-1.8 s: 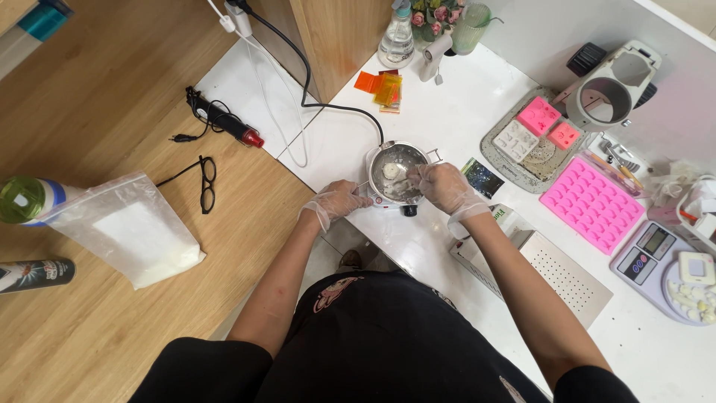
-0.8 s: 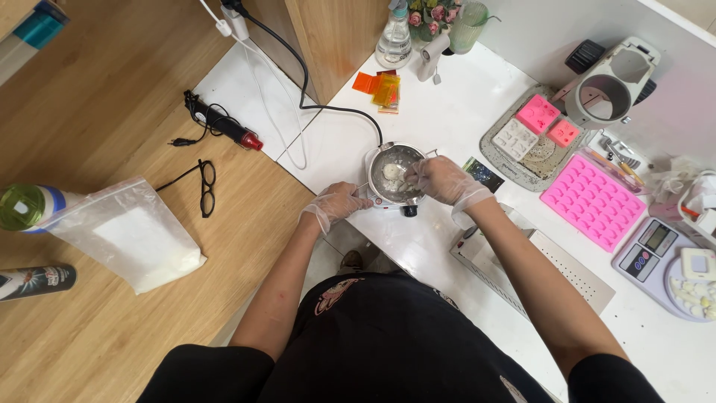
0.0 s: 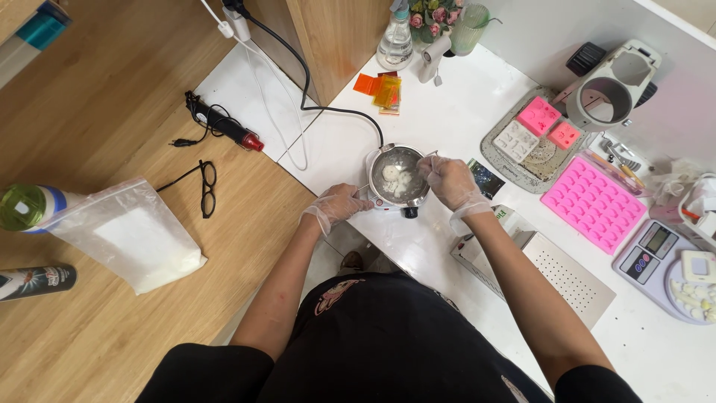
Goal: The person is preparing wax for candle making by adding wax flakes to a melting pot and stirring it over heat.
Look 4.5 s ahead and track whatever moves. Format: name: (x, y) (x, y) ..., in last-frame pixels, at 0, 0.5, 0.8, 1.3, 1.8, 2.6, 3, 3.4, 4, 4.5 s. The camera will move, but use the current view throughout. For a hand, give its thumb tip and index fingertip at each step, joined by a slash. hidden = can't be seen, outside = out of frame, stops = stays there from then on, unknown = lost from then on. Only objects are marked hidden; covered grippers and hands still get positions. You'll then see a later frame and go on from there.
right hand: (424, 170)/(421, 169) (423, 171)/(416, 164) (426, 171)/(413, 163) (428, 175)/(417, 165) (435, 177)/(427, 171) (417, 168)/(414, 164) (416, 172)/(407, 169) (416, 173)/(402, 167) (417, 169)/(412, 166) (414, 174)/(405, 169)

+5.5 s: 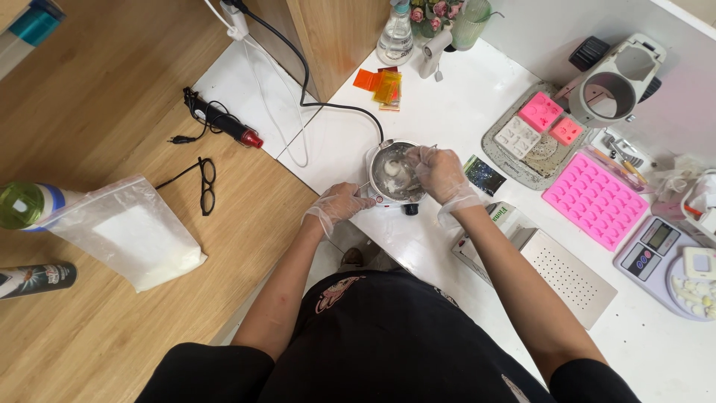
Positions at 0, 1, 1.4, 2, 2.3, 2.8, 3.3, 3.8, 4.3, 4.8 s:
thin metal stirring spoon: (408, 160) (407, 159) (406, 160) (407, 162) (409, 162) (421, 161) (417, 172) (414, 174) (415, 171) (420, 183)
right hand: (412, 164)/(406, 162) (419, 168)/(406, 160) (413, 169)/(404, 165) (415, 169)/(403, 167) (413, 168)/(405, 164) (430, 164)/(424, 160) (427, 171)/(419, 168) (423, 178)/(419, 174) (420, 176)/(416, 176) (425, 185)/(425, 183)

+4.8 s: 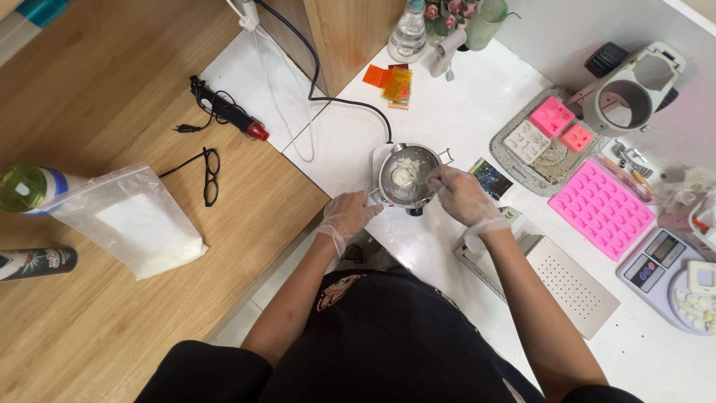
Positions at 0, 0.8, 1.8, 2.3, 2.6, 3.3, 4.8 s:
right hand: (431, 186)/(432, 184) (446, 186)/(449, 184) (440, 178)/(443, 178) (435, 183)/(432, 180) (440, 178)/(444, 171) (435, 179)/(435, 177) (435, 171)/(441, 170)

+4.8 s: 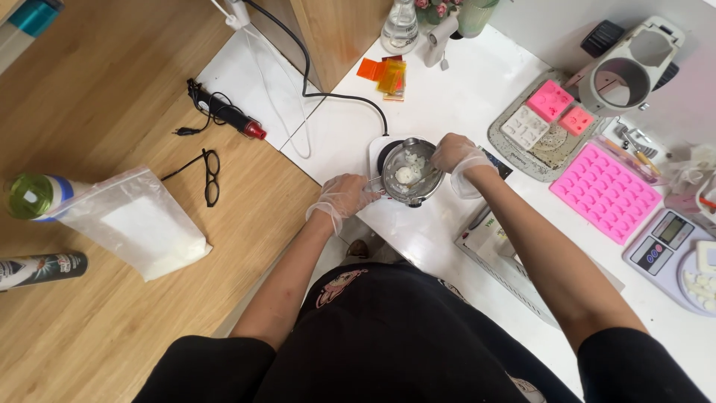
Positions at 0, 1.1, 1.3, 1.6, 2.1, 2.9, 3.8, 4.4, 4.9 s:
thin metal stirring spoon: (425, 176) (429, 181) (423, 179) (430, 178) (423, 180) (420, 181) (434, 165) (441, 152) (422, 159)
left hand: (378, 196)/(364, 197) (380, 196)/(364, 197) (379, 196)/(363, 197) (379, 197)/(364, 197) (378, 197)/(363, 199) (378, 198)/(363, 198) (383, 196)/(366, 199) (364, 177)/(343, 167) (321, 243)/(284, 210)
right hand: (434, 162)/(440, 161) (440, 162)/(447, 161) (435, 167)/(444, 165) (439, 164)/(450, 160) (436, 177)/(436, 179) (436, 170)/(438, 167) (443, 167)/(441, 165) (448, 158)/(443, 153) (429, 167)/(422, 162)

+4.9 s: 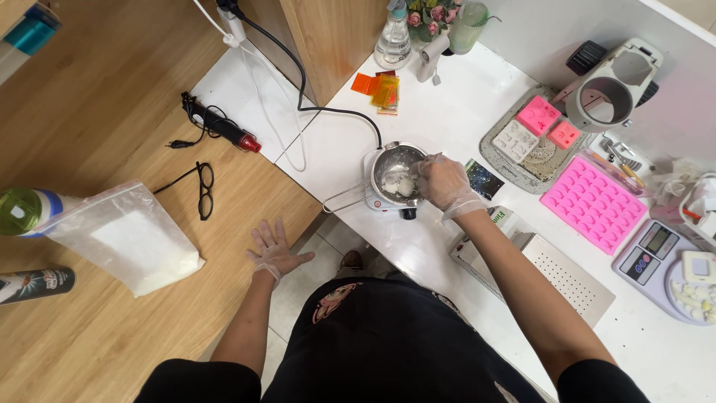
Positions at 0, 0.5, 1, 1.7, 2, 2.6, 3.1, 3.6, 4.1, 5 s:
thin metal stirring spoon: (415, 170) (409, 167) (416, 168) (417, 170) (419, 167) (434, 169) (423, 183) (416, 173) (426, 169) (426, 172)
left hand: (315, 254)/(278, 221) (315, 256)/(276, 219) (312, 257)/(276, 219) (313, 256)/(276, 219) (308, 256)/(275, 217) (360, 207)/(354, 174) (360, 202)/(362, 181) stops
right hand: (422, 178)/(415, 173) (414, 172)/(416, 171) (425, 172)/(427, 172) (426, 170)/(432, 171) (428, 174)/(433, 173) (447, 170)/(442, 170) (434, 181)/(436, 181) (425, 177)/(432, 177) (433, 169)/(438, 170) (436, 173)/(440, 172)

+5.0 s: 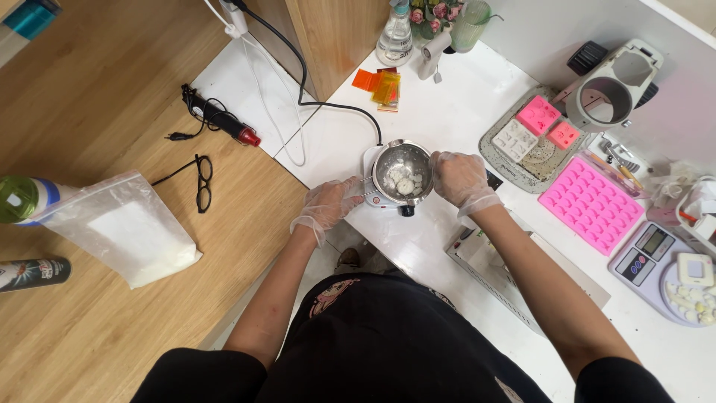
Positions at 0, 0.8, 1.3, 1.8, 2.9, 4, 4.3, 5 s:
thin metal stirring spoon: (426, 169) (435, 172) (426, 172) (419, 171) (399, 166) (415, 159) (402, 164) (397, 161)
right hand: (437, 170)/(441, 169) (441, 184)/(445, 182) (431, 174)/(433, 173) (423, 170)/(423, 169) (411, 166)/(407, 163) (412, 161)/(408, 157) (409, 162)/(405, 159) (406, 164)/(403, 161)

